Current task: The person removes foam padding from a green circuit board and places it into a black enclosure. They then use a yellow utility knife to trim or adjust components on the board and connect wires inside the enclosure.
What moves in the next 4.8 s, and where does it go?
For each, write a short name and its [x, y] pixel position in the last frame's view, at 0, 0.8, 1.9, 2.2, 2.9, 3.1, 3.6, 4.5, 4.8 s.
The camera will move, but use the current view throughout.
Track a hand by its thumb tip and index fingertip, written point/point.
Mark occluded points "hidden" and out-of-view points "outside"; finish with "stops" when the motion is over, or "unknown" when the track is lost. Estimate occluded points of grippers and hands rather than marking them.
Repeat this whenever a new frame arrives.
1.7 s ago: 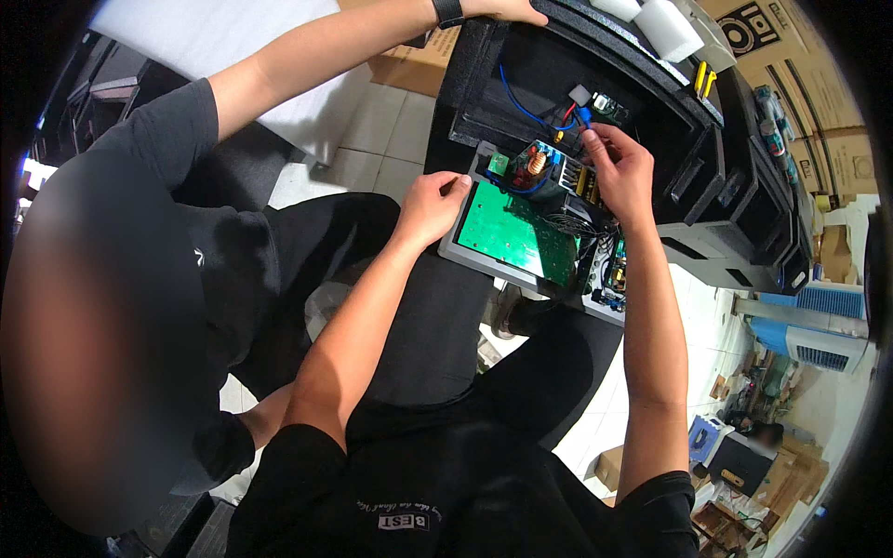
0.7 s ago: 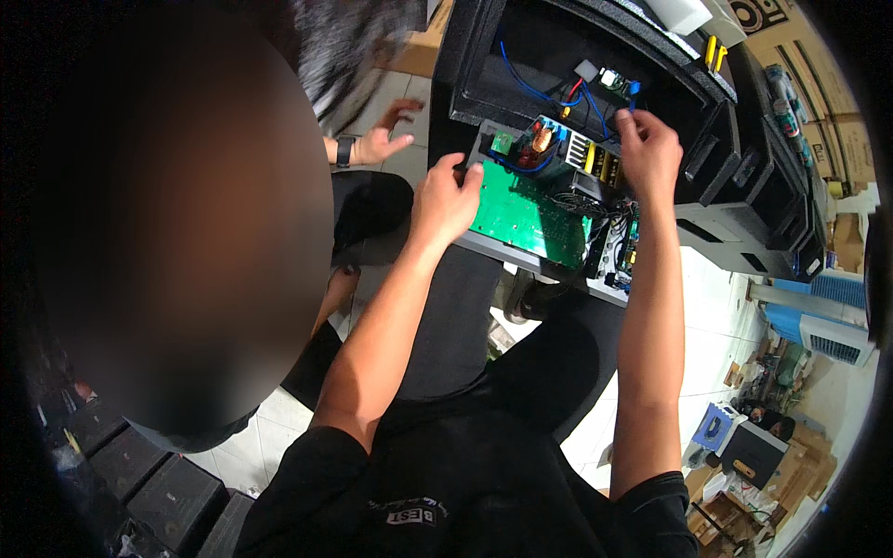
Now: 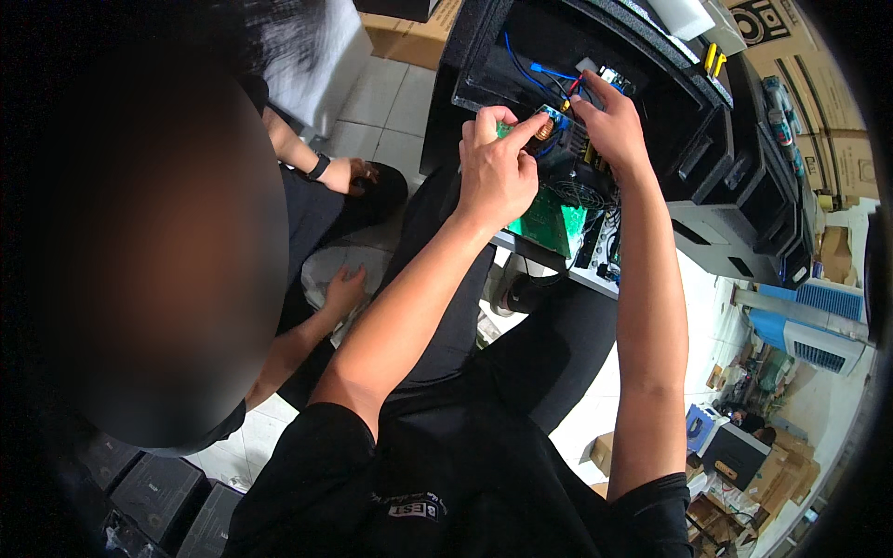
amplifier panel with green circuit boards: [555, 195] [573, 198] [555, 260] [557, 263] [557, 259] [556, 259] [572, 257] [559, 260] [546, 258]
blue wire with connector: [561, 74] [549, 120] stops
left hand: [521, 156]/[542, 115] [486, 122]/[478, 143] [454, 155]/[455, 177] [457, 154]/[453, 178] [457, 151]/[450, 177] [459, 149]/[451, 176] [461, 143]/[456, 170] [441, 172]/[436, 151] [442, 277]/[424, 223]
right hand: [573, 97]/[588, 73] [648, 108]/[625, 88] [534, 331]/[499, 295] [537, 338]/[511, 296] [519, 348]/[513, 298] [509, 341]/[502, 284] [681, 297]/[728, 235] [669, 322]/[662, 291] [670, 318]/[662, 289]

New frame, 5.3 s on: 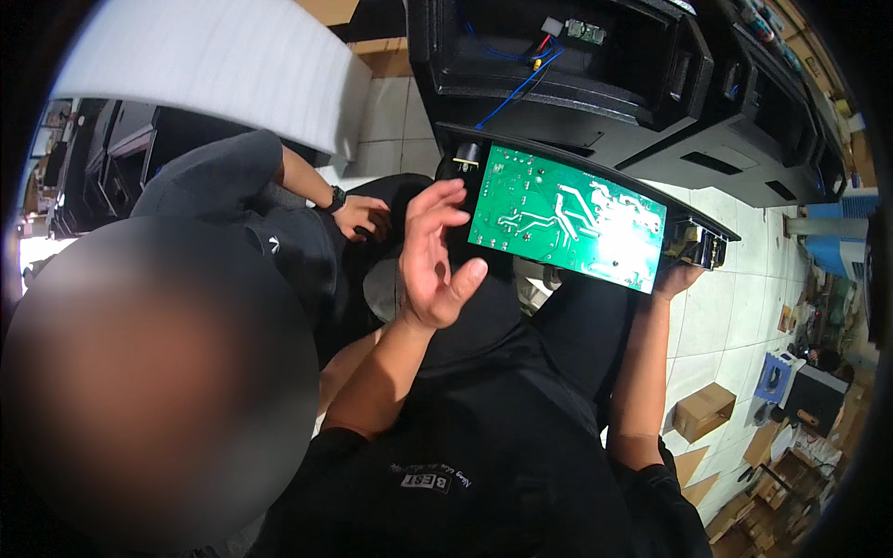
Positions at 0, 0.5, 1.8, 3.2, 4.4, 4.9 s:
amplifier panel with green circuit boards: [572, 213] [584, 211] [592, 205] [588, 203] [591, 203] [595, 196]
left hand: [484, 268]/[466, 217] [475, 230]/[487, 204] [479, 267]/[461, 226] [483, 271]/[477, 213] [473, 315]/[493, 241] [439, 303]/[471, 214]
right hand: [707, 249]/[687, 219] [709, 249]/[693, 214] [709, 250]/[701, 225] stops

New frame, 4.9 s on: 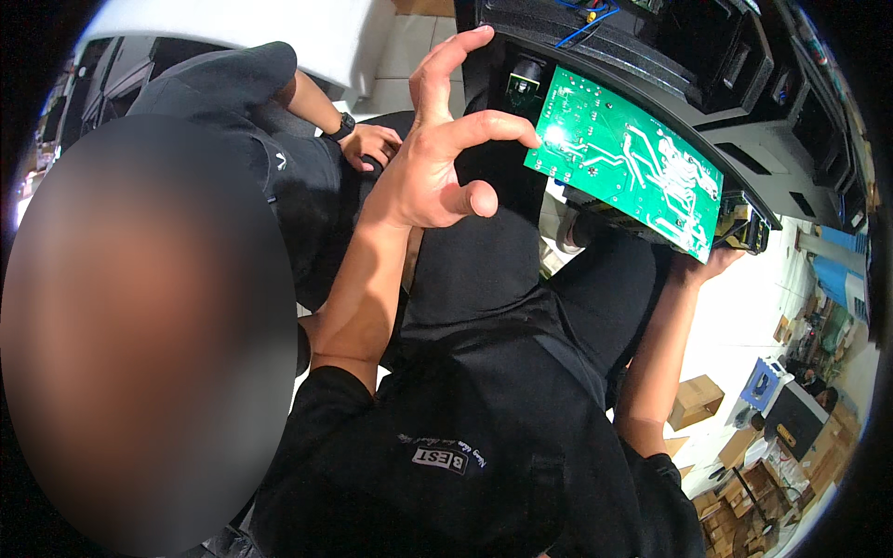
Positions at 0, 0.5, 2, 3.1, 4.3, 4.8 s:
amplifier panel with green circuit boards: [631, 159] [639, 153] [661, 143] [623, 167] [630, 168] [626, 188]
left hand: [494, 226]/[526, 138] [518, 218]/[546, 133] [585, 172]/[583, 148] [550, 184]/[552, 163] [519, 128]/[519, 77] [518, 130]/[508, 141]
right hand: [742, 234]/[736, 212] [741, 235]/[736, 210] [738, 220]/[738, 206] [719, 244]/[719, 231] [727, 253]/[718, 223] [728, 258]/[721, 239]

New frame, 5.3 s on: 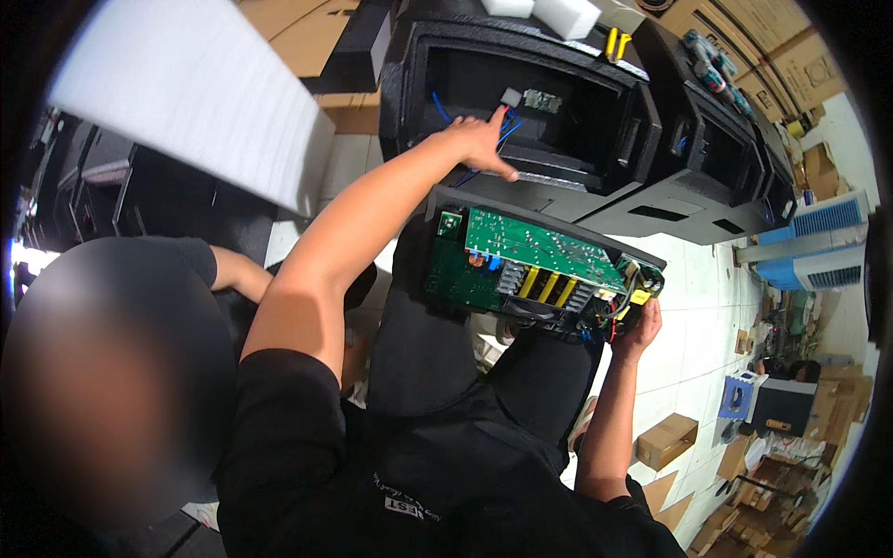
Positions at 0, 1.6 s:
blue wire with connector: [502, 139] [455, 140]
left hand: [509, 174]/[500, 110] [416, 243]/[429, 235]

